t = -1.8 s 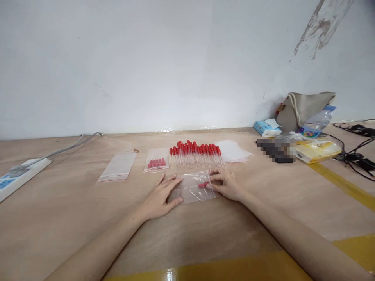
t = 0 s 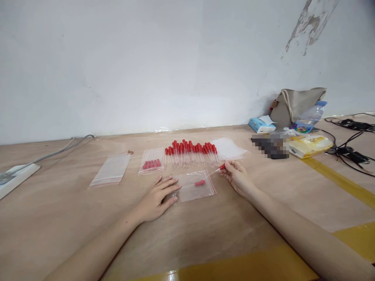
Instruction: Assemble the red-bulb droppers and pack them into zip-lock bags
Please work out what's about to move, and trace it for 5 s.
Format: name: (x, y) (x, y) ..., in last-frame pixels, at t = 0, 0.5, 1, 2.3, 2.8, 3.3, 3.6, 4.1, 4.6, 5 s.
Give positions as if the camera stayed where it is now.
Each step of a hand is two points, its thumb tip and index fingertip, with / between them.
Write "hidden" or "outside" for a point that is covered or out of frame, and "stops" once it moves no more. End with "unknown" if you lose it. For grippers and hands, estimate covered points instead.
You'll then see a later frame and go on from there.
red-bulb dropper: (217, 170) (203, 181) (194, 181) (194, 181) (194, 181) (194, 181) (194, 181) (194, 181) (194, 181) hidden
red-bulb dropper: hidden hidden hidden (226, 154) (222, 172) (219, 172) (212, 173) (213, 174) (195, 182) hidden
right hand: (226, 162)/(228, 164) (211, 179)/(213, 177) (212, 167)/(210, 170) (232, 141)/(233, 141) (231, 160)/(231, 161) (227, 163)/(228, 163) (220, 167)/(224, 168) (222, 168)/(222, 167) (206, 176)/(203, 175) (207, 151)/(207, 151)

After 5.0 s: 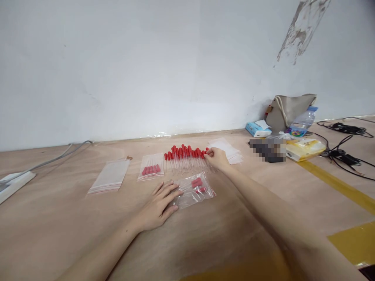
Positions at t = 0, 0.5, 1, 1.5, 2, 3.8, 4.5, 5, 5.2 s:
red-bulb dropper: hidden (197, 157) (224, 168) (221, 176) (214, 181) hidden hidden hidden hidden
red-bulb dropper: hidden hidden hidden hidden hidden hidden (226, 174) (219, 180) (217, 182)
left hand: (177, 206)/(184, 193) (176, 206)/(184, 193) (176, 206)/(184, 193) (175, 206)/(184, 193) (176, 206)/(185, 193) (176, 209)/(189, 198) (175, 207)/(188, 201) stops
right hand: (206, 156)/(206, 156) (198, 156)/(197, 154) (224, 165)/(229, 156) (221, 174)/(227, 167) (219, 176)/(220, 173) unknown

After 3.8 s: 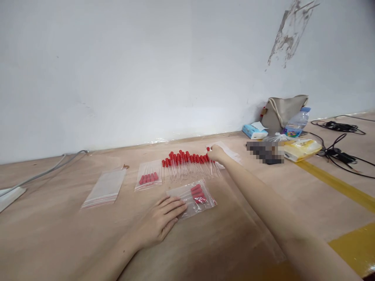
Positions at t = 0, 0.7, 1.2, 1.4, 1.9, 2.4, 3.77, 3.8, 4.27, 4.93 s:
clear zip-lock bag: (193, 199) (195, 198) (194, 197) (193, 197) (191, 198) (190, 197) (188, 202) (186, 203) (170, 212) (132, 178)
red-bulb dropper: hidden (225, 179) (220, 186) (217, 188) (203, 199) (196, 203) hidden hidden hidden hidden
left hand: (176, 219)/(189, 207) (175, 218)/(188, 210) (175, 219)/(189, 211) (175, 219)/(188, 211) (175, 218)/(190, 211) (176, 219)/(190, 211) (167, 206)/(174, 204) (167, 204)/(170, 201) (175, 205)/(170, 194) (124, 177)/(120, 170)

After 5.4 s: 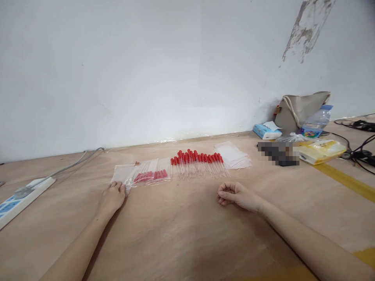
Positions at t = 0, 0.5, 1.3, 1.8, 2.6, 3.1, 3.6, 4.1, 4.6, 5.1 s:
clear zip-lock bag: (121, 178) (147, 190) (192, 202) (194, 202) (200, 198) stops
red-bulb dropper: hidden hidden hidden hidden (212, 162) (228, 167) (218, 184) (202, 200) stops
left hand: (124, 185)/(124, 189) (151, 192)/(146, 200) (199, 222)/(204, 201) (191, 210)/(195, 192) (182, 211)/(188, 197) (182, 211)/(188, 197) (182, 210)/(186, 191) (183, 211)/(187, 193) (183, 211)/(189, 198) (183, 212)/(188, 198)
right hand: (220, 193)/(222, 195) (219, 194)/(221, 195) (218, 213)/(210, 206) (219, 230)/(206, 214) (211, 161)/(211, 157) (228, 162)/(229, 153) (224, 179)/(226, 175) (214, 196)/(210, 192) (216, 156)/(214, 155) (213, 151)/(212, 152)

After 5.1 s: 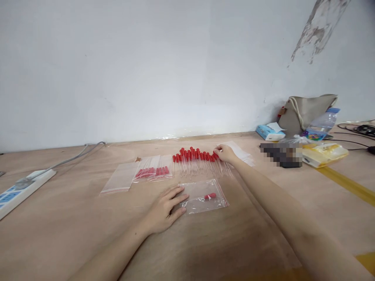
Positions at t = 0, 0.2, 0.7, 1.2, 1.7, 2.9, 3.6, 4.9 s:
red-bulb dropper: (219, 157) (229, 157) (230, 180) (210, 193) (205, 203) stops
red-bulb dropper: hidden hidden hidden hidden hidden (233, 175) (221, 185) (204, 195)
right hand: (215, 150)/(215, 151) (228, 145)/(228, 148) (236, 168)/(236, 171) (217, 190)/(216, 189) (220, 172)/(220, 170) (232, 173)/(240, 166) (226, 180)/(230, 179) (215, 195)/(211, 188)

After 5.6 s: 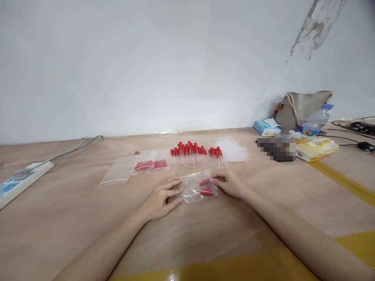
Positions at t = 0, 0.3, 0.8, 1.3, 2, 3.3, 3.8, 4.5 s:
red-bulb dropper: hidden (221, 161) (220, 157) (215, 172) (200, 188) hidden hidden hidden
red-bulb dropper: hidden hidden hidden hidden hidden (216, 158) (218, 160) (201, 180)
left hand: (181, 200)/(186, 189) (180, 197)/(186, 190) (180, 198)/(182, 197) (180, 197)/(184, 185) unknown
right hand: (213, 178)/(210, 180) (219, 161)/(219, 158) (219, 156)/(225, 146) (217, 168)/(222, 164) (207, 180)/(209, 181) (213, 157)/(214, 155) (216, 159)/(222, 147) (208, 175)/(211, 171)

